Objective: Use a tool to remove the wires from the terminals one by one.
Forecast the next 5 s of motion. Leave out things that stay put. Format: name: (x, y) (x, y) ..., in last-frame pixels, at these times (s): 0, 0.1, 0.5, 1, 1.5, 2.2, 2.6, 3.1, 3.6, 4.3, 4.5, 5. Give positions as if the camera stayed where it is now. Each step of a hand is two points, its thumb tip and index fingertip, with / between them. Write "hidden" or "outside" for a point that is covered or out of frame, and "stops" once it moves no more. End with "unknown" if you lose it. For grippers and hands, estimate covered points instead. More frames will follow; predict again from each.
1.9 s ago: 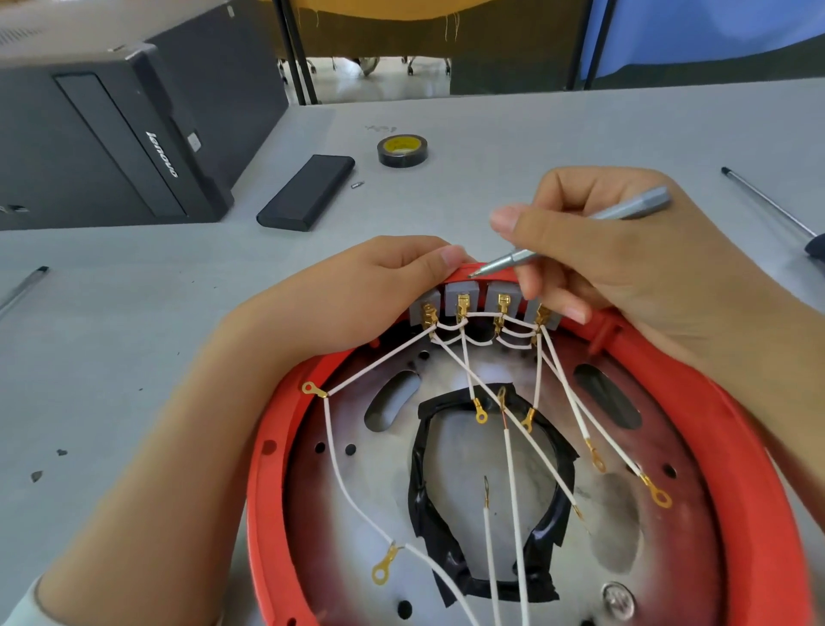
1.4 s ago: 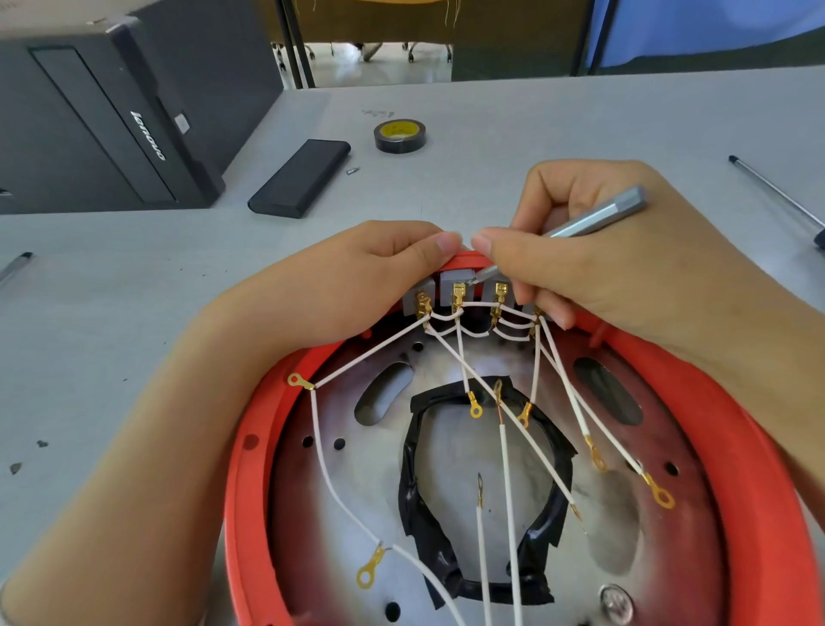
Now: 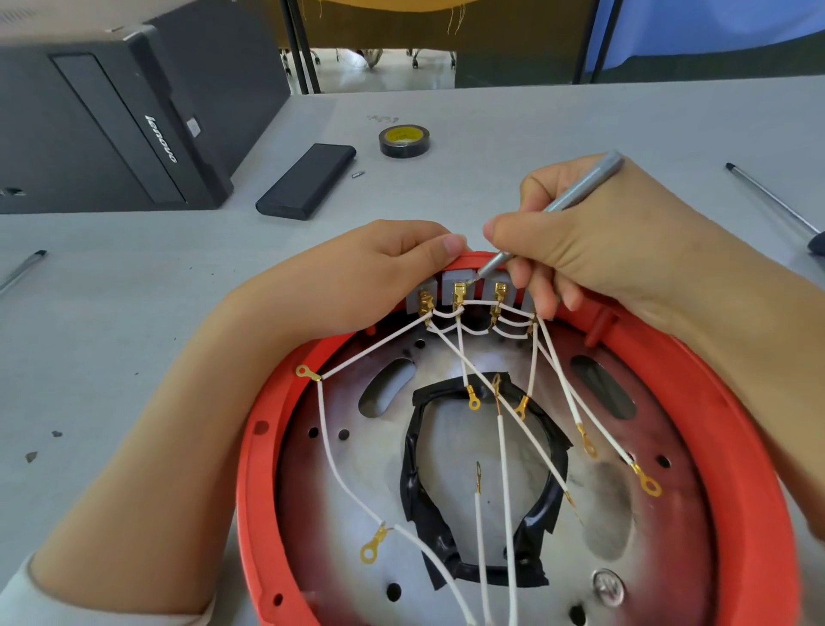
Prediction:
silver precision screwdriver: (547, 217) (546, 215) (547, 225) (539, 212) (538, 219) (540, 220) (531, 210) (550, 199) (536, 211) (509, 204) (507, 196) (501, 196)
left hand: (467, 234)/(465, 277) (465, 233)/(465, 278) (468, 231)/(472, 276) (471, 234)/(466, 278) (469, 233)/(472, 276) (467, 235)/(479, 268) (470, 233)/(473, 275) (465, 234)/(475, 273) (465, 233)/(481, 264) (470, 235)/(473, 275) (465, 235)/(475, 273) (463, 235)/(479, 267)
right hand: (481, 230)/(522, 240) (481, 228)/(522, 243) (473, 219)/(519, 239) (478, 221)/(523, 236) (467, 221)/(512, 237) (467, 227)/(518, 237) (481, 225)/(527, 234) (481, 197)/(532, 220) (461, 218)/(509, 232) (471, 211)/(508, 224) (458, 173)/(494, 222) (457, 167)/(499, 211)

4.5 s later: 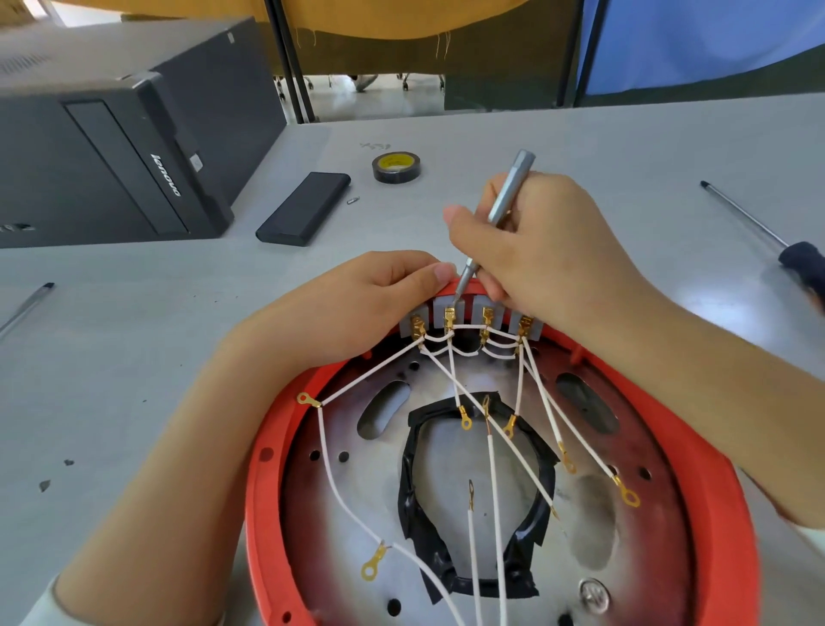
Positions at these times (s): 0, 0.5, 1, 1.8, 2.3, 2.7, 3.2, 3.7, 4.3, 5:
silver precision screwdriver: (491, 226) (485, 227) (480, 230) (477, 220) (467, 222) (469, 228) (460, 233) (460, 224) (460, 235) (460, 222)
left hand: (454, 262)/(465, 295) (452, 261)/(468, 290) (453, 262)/(471, 287) (451, 262)/(467, 288) (452, 261)/(466, 292) (446, 264)/(465, 294) (447, 263)/(465, 295) (438, 257)/(461, 285) stops
right hand: (445, 206)/(480, 250) (444, 201)/(484, 241) (438, 199)/(485, 246) (444, 202)/(484, 234) (430, 203)/(466, 233) (418, 203)/(462, 243) (413, 208)/(456, 249) (427, 216)/(464, 238) (413, 217)/(456, 252) (425, 213)/(467, 237)

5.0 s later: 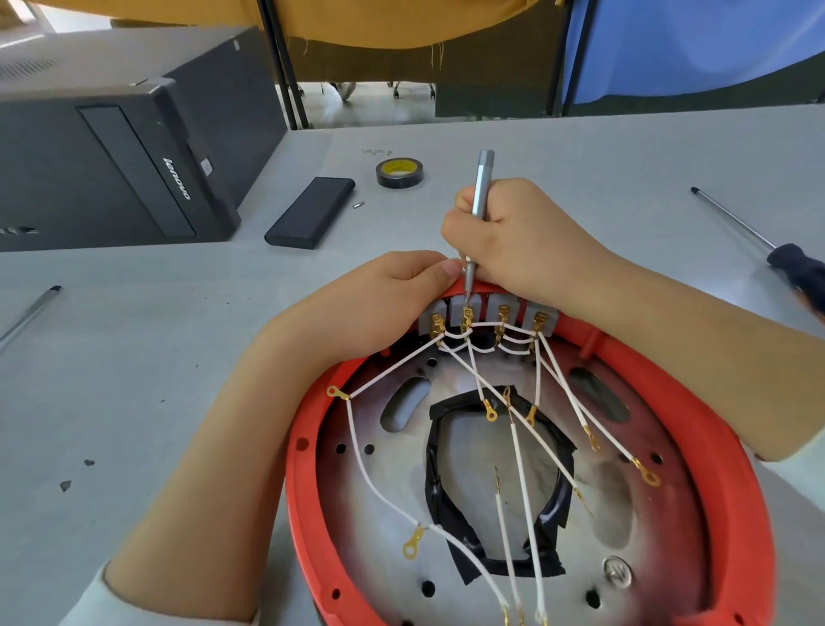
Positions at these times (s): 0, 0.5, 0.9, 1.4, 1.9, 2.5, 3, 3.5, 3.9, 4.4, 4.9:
silver precision screwdriver: (477, 223) (482, 222) (479, 224) (475, 225) (519, 221) (501, 237) (490, 225) (490, 237) (490, 239) (491, 232) (483, 225)
right hand: (442, 215)/(484, 238) (443, 210)/(483, 239) (447, 213)/(487, 238) (442, 216)/(485, 238) (473, 203)/(515, 244) (457, 219)/(499, 253) (460, 220)/(499, 238) (443, 210)/(491, 255) (445, 209)/(484, 255) (446, 205)/(487, 252) (451, 205)/(482, 245)

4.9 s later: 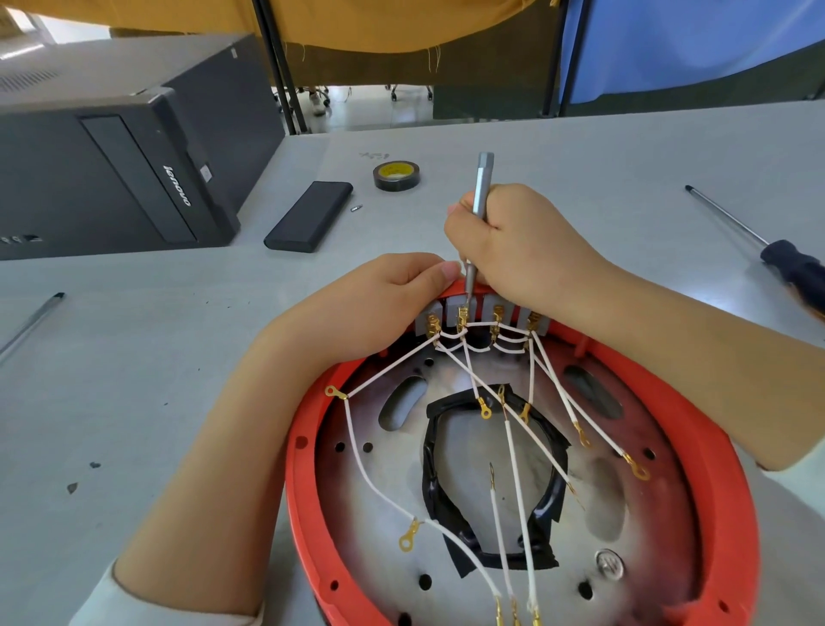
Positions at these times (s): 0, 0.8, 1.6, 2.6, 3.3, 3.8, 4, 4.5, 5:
right hand: (445, 207)/(476, 245) (449, 198)/(481, 245) (440, 198)/(469, 246) (435, 203)/(470, 247) (447, 199)/(480, 243) (456, 192)/(482, 242) (452, 202)/(484, 247) (452, 200)/(485, 242) (449, 195)/(482, 242)

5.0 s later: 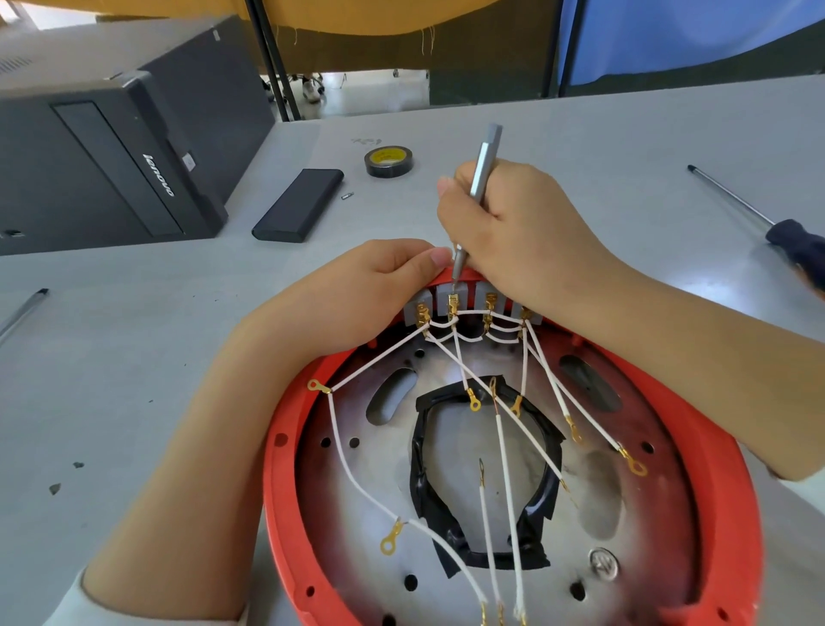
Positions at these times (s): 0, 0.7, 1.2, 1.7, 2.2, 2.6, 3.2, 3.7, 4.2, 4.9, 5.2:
silver precision screwdriver: (474, 205) (463, 209) (474, 209) (498, 179) (515, 188) (487, 210) (484, 221) (475, 208) (480, 211) (478, 207) (468, 208)
round red appliance base with white wires: (512, 463) (519, 463) (515, 466) (504, 462) (499, 450) (515, 456) (525, 461) stops
left hand: (448, 245)/(454, 284) (451, 244)/(457, 281) (451, 244)/(460, 280) (453, 245)/(441, 288) (393, 242)/(391, 281) (424, 221)/(424, 254) (444, 233)/(430, 277) (443, 232)/(431, 277) (442, 231)/(429, 278) (444, 231)/(429, 283) (444, 231)/(426, 285)
right hand: (437, 177)/(471, 227) (428, 189)/(457, 230) (437, 184)/(470, 229) (464, 147)/(484, 202) (456, 171)/(502, 219) (437, 201)/(477, 232) (435, 213)/(479, 239) (434, 211)/(476, 228) (437, 208)/(480, 229) (444, 202)/(481, 227) (436, 212)/(475, 222)

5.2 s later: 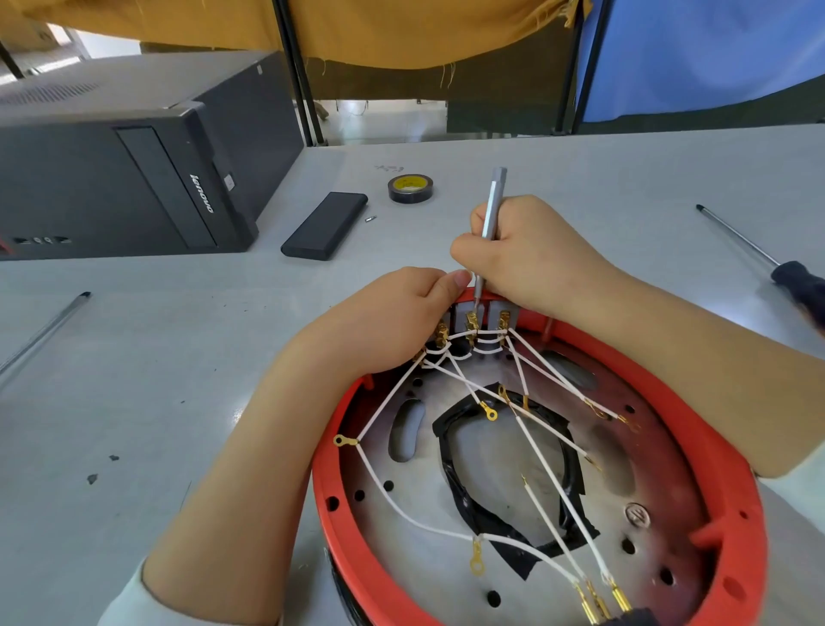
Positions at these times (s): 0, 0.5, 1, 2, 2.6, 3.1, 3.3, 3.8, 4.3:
right hand: (458, 239)/(494, 250) (452, 228)/(488, 260) (446, 239)/(483, 252) (453, 227)/(486, 259) (443, 239)/(484, 261) (452, 233)/(487, 260) (447, 239)/(485, 269) (444, 244)/(482, 253) (439, 238)/(478, 264)

